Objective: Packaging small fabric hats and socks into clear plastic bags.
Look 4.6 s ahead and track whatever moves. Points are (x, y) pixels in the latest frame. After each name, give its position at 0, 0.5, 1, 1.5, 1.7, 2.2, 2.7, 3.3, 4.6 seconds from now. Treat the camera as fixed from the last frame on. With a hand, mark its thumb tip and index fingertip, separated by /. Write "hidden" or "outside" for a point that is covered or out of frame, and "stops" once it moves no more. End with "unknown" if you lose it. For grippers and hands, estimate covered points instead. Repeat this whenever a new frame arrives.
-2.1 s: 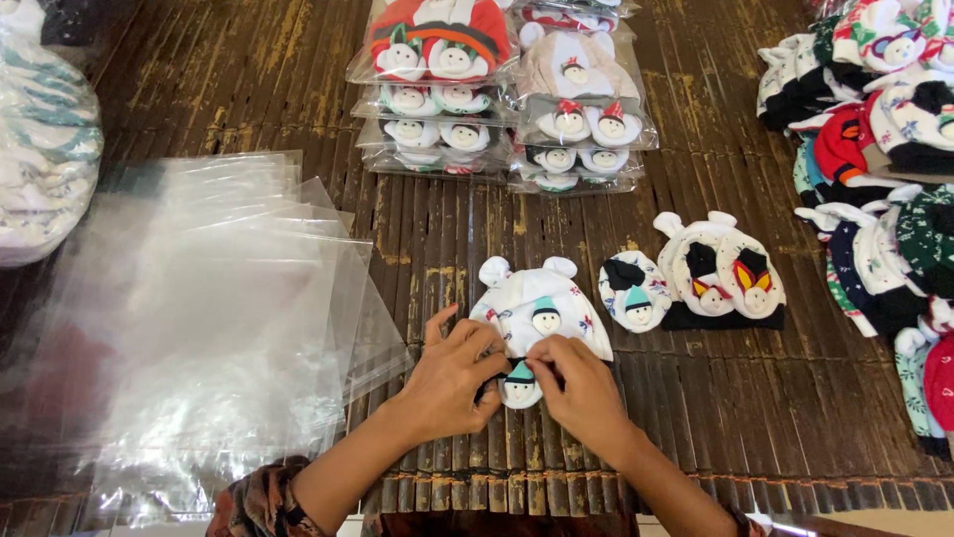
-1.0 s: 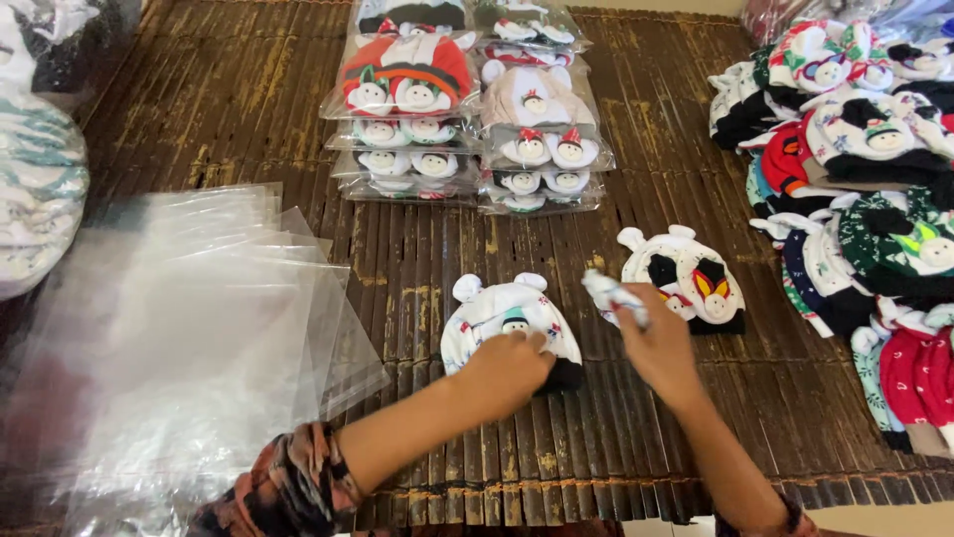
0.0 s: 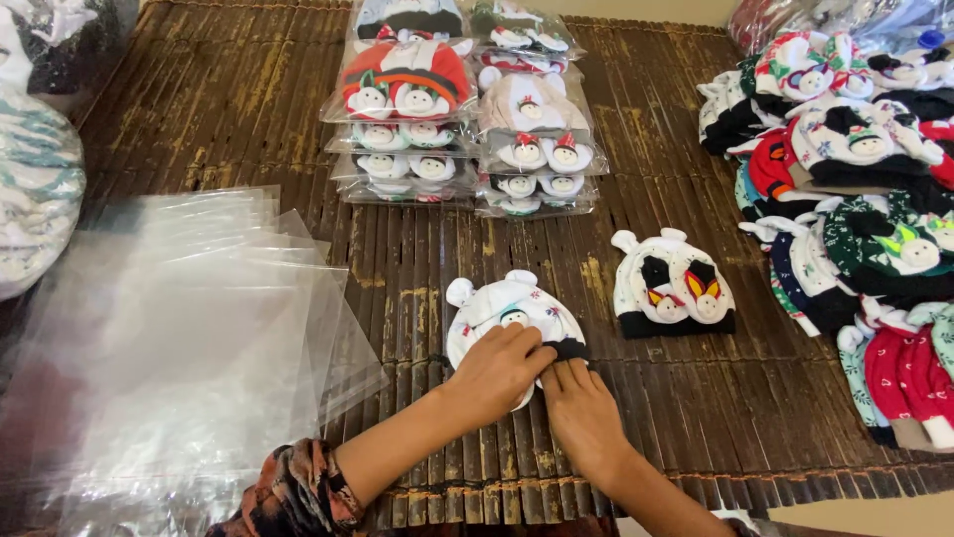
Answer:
white sock with teal snowman: (522, 397) (522, 397) (522, 397) (522, 397) (522, 397) (487, 385) (488, 394) stops
white sock with teal snowman: (581, 357) (556, 382) (554, 384) (560, 380) (556, 378) hidden hidden (549, 386) (549, 386)
left hand: (530, 368)/(546, 351) (521, 371)/(545, 338) (523, 371)/(552, 352) (511, 385)/(533, 359) (488, 394)/(488, 361) (473, 394)/(484, 371) (469, 400)/(479, 388) (497, 407)/(499, 390) (202, 369)/(194, 358)
right hand: (551, 396)/(550, 370) (572, 390)/(568, 377) (560, 385)/(564, 380) (585, 359)/(584, 351) (563, 380)/(554, 377) (502, 391)/(513, 382) (505, 391)/(509, 388) (563, 353)/(555, 343) (606, 367)/(599, 353)

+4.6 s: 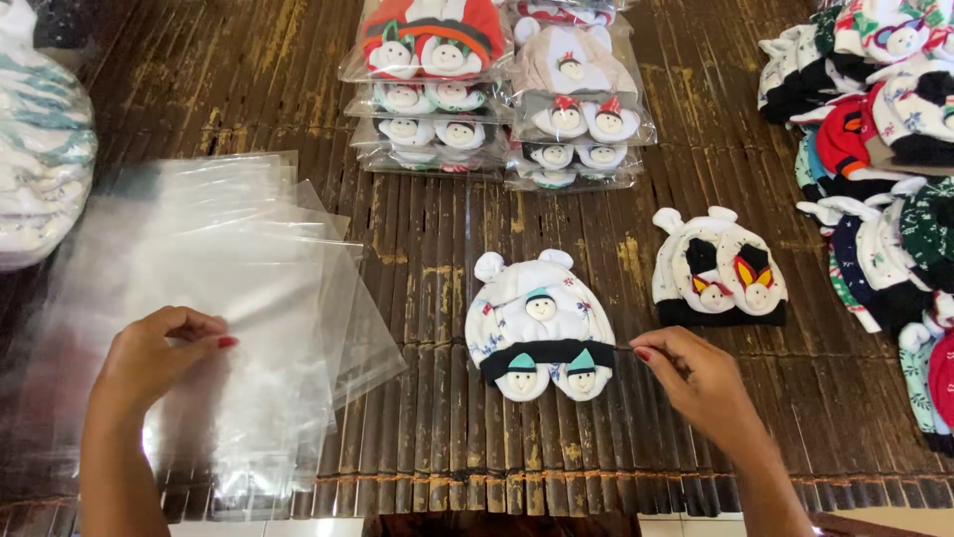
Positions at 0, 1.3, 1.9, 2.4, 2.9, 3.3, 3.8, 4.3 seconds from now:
white bear-ear hat with teal snowman: (540, 313) (540, 313) (525, 312) (631, 371) (684, 368) (569, 371) (576, 373) (560, 360)
white sock with teal snowman: (522, 380) (522, 380) (515, 374) (617, 439) (640, 456) (577, 431) (570, 445) (572, 441)
white sock with teal snowman: (581, 377) (581, 377) (572, 369) (684, 431) (735, 444) (619, 417) hidden hidden
clear plastic bag: (246, 365) (466, 266) (447, 248) (493, 253) (472, 270) (472, 266) (451, 270) (478, 274)
left hand: (226, 346)/(218, 334) (446, 333)/(454, 337) (444, 282)/(436, 290) (485, 293)/(495, 280) (543, 348)/(554, 348) (529, 347)/(531, 349) (517, 309)/(538, 282) (538, 372)/(565, 318)
right hand: (644, 360)/(636, 346) (544, 306)/(543, 325) (533, 319)/(566, 309) (656, 373)/(657, 331) (721, 393)/(749, 303) (572, 361)/(595, 302) (531, 390)/(524, 361) (556, 386)/(557, 363)

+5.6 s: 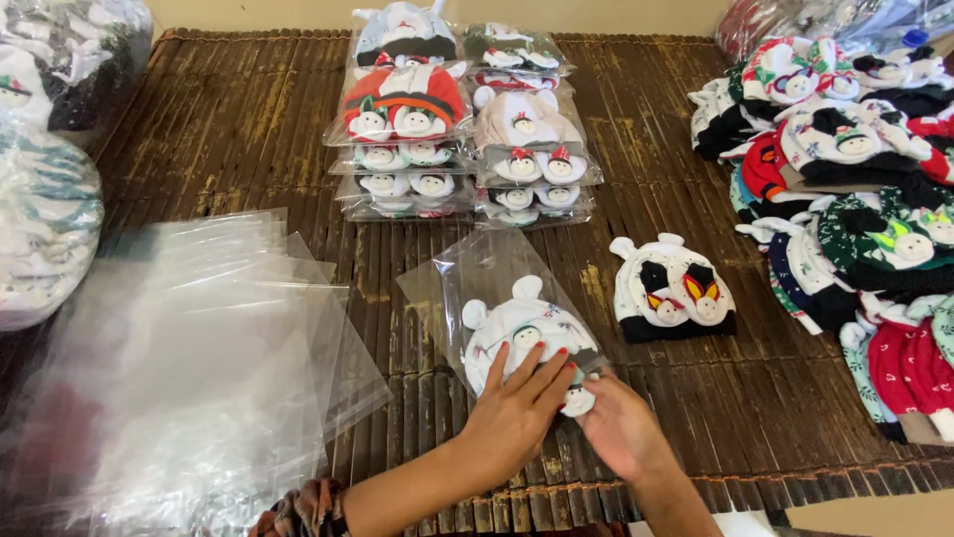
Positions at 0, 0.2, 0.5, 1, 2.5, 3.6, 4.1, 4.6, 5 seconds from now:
white bear-ear hat with teal snowman: (526, 343) (528, 340) (531, 348) (532, 348) (501, 302) (504, 304) (501, 301) (571, 222) (545, 95)
white sock with teal snowman: (542, 416) (541, 411) (549, 424) hidden (495, 358) (483, 355) (480, 351) (549, 281) (533, 147)
white sock with teal snowman: (577, 398) (585, 384) (586, 401) hidden (544, 347) (537, 356) (531, 352) (603, 285) (577, 145)
clear plastic bag: (504, 321) (504, 316) (507, 323) (518, 330) (511, 338) (504, 318) (498, 315) (569, 235) (545, 109)
left hand: (546, 416)/(567, 367) (537, 411)/(564, 361) (564, 401)/(577, 354) (560, 422)/(593, 394) (443, 376)/(419, 335) (426, 381)/(436, 367) (439, 332)/(421, 321) (495, 257)/(502, 220) (513, 142)/(522, 126)
right hand: (589, 386)/(574, 359) (607, 398)/(600, 352) (606, 398)/(615, 396) (538, 449)/(547, 410) (601, 354)/(597, 361) (585, 383)/(575, 375) (556, 318)/(569, 308) (627, 261)/(638, 234) (592, 126)/(600, 100)

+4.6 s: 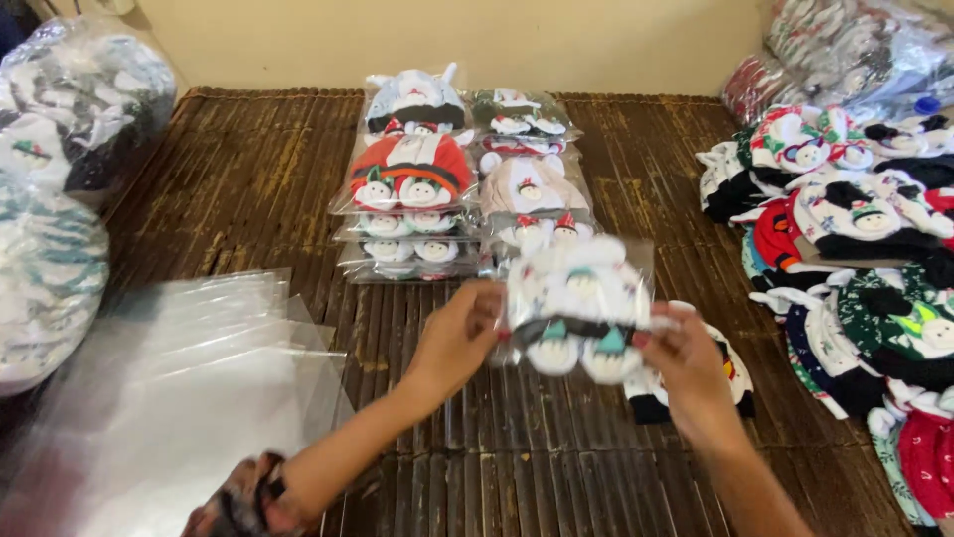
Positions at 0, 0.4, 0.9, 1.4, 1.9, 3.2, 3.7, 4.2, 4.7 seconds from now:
white bear-ear hat with teal snowman: (575, 292) (549, 161) (540, 172) (540, 172) (533, 163) (469, 68) (547, 195) stops
white sock with teal snowman: (553, 352) (537, 211) (526, 209) (526, 209) (523, 205) (492, 132) (484, 128) stops
white sock with teal snowman: (610, 359) (581, 210) (571, 211) (571, 211) (561, 205) (481, 89) (566, 252) stops
white bear-ear hat with orange-eared bunny: (686, 370) (686, 370) (686, 370) (686, 370) (686, 370) (686, 370) (664, 352) (645, 336) (651, 320)
white sock with orange-eared bunny: (670, 359) (670, 359) (670, 359) (670, 359) (670, 359) hidden hidden (653, 366) (653, 333)
white sock with orange-eared bunny: (730, 367) (730, 367) (730, 367) (730, 367) (730, 367) hidden hidden (680, 334) (632, 365)
clear plastic bag: (574, 306) (549, 175) (542, 182) (542, 182) (535, 173) (472, 75) (548, 202) stops
stack of bagged sets with red hat: (407, 204) (407, 204) (407, 204) (407, 204) (414, 194) (398, 70) (435, 234) stops
stack of bagged sets with beige hat: (537, 206) (537, 206) (537, 206) (537, 206) (536, 213) (509, 147) (502, 152) stops
stack of bagged sets with pale blue hat: (414, 103) (414, 103) (414, 103) (414, 103) (417, 107) (424, 78) (439, 102) hidden hidden
stack of bagged sets with dark green hat: (522, 116) (522, 116) (522, 116) (522, 116) (517, 112) (515, 83) (518, 107) hidden hidden
left hand: (496, 331)/(504, 293) (516, 212)/(525, 198) (480, 306)/(443, 291) (421, 264)/(476, 247) (424, 261)/(481, 241) (439, 198)/(478, 174) (444, 232)/(483, 212) (421, 248)/(462, 217) (492, 407)/(505, 360)
right hand: (634, 338)/(645, 307) (597, 192)/(604, 166) (568, 213)/(601, 156) (544, 289)/(503, 239) (542, 278)/(493, 233) (534, 209)/(487, 177) (541, 244)/(498, 201) (663, 345)/(660, 315) (666, 340)/(672, 324)

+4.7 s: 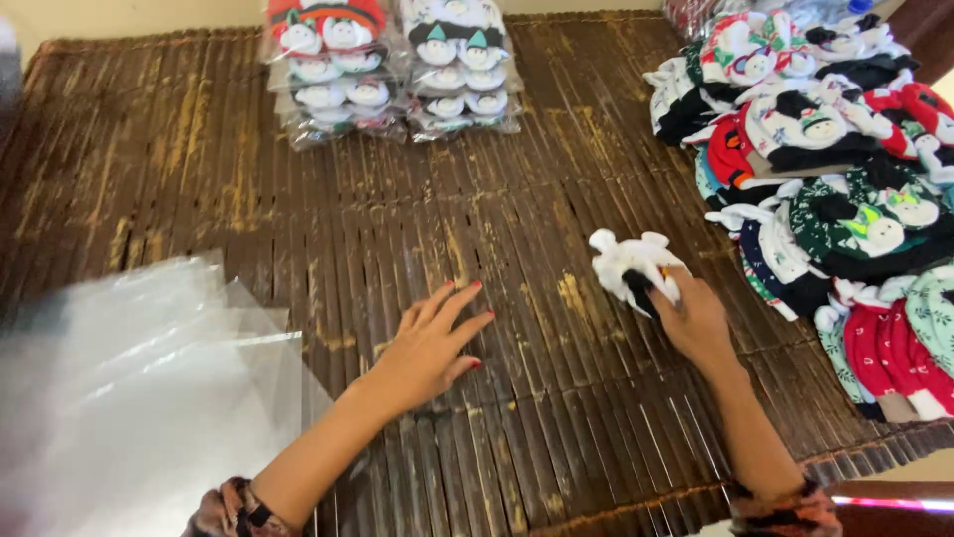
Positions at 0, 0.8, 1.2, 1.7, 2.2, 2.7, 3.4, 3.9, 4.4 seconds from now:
white bear-ear hat with orange-eared bunny: (638, 272) (501, 356) (515, 416) (515, 416) (522, 341) (512, 340) stops
white sock with orange-eared bunny: (638, 286) (479, 382) (482, 444) (492, 402) (584, 318) (558, 369) (501, 400) stops
white sock with orange-eared bunny: (618, 320) (529, 370) (606, 403) (595, 331) stops
left hand: (471, 363)/(485, 314) (473, 372)/(455, 324) (460, 433)/(458, 391) (444, 383)/(449, 347) (509, 400)/(508, 354) (503, 351)/(502, 341) (469, 392)/(486, 360) (474, 395)/(486, 374) (482, 390)/(485, 385)
right hand: (652, 293)/(659, 276) (538, 383)/(547, 362) (617, 424)/(636, 392) (533, 476)/(558, 412) (609, 328)/(604, 311) (570, 406)/(571, 371) (532, 416)/(510, 394) (518, 403)/(524, 383) (523, 397)/(519, 389)

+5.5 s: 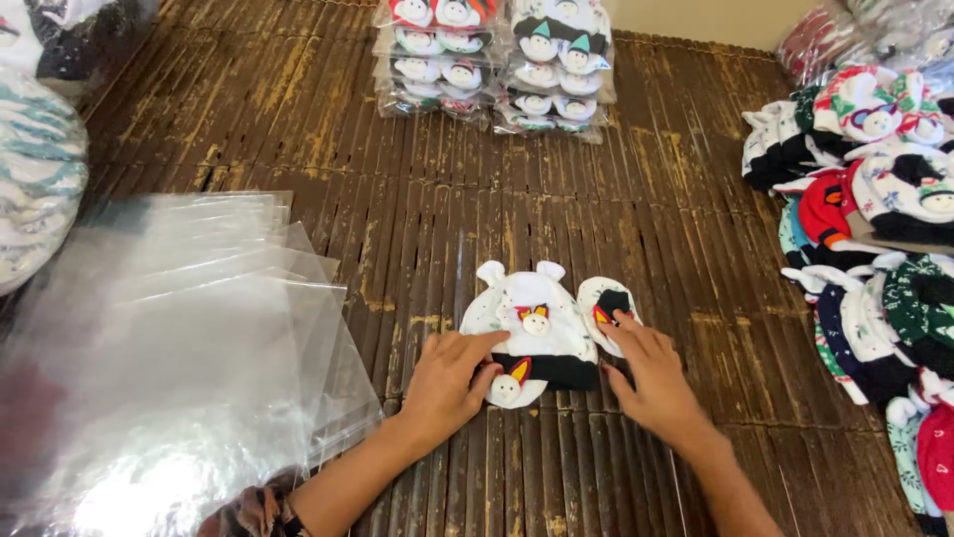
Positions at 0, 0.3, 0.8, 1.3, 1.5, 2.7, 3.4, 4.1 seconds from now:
white bear-ear hat with orange-eared bunny: (529, 325) (530, 329) (527, 320) (535, 318) (539, 316) (537, 308) stops
white sock with orange-eared bunny: (607, 313) (613, 316) (640, 333) (564, 390) (552, 392) (570, 387) stops
left hand: (496, 366)/(508, 335) (501, 368)/(510, 347) (549, 359)/(549, 357) (552, 354)/(552, 351) (568, 351)/(564, 351) (552, 371)/(563, 366) (547, 360)/(549, 360) (537, 361)/(544, 361)
right hand: (610, 370)/(601, 327) (626, 348)/(621, 326) (667, 337)/(648, 325) (569, 434)/(550, 403) (547, 426)/(533, 394) (596, 373)/(594, 360) (588, 389)/(586, 383) (595, 388)/(591, 375)

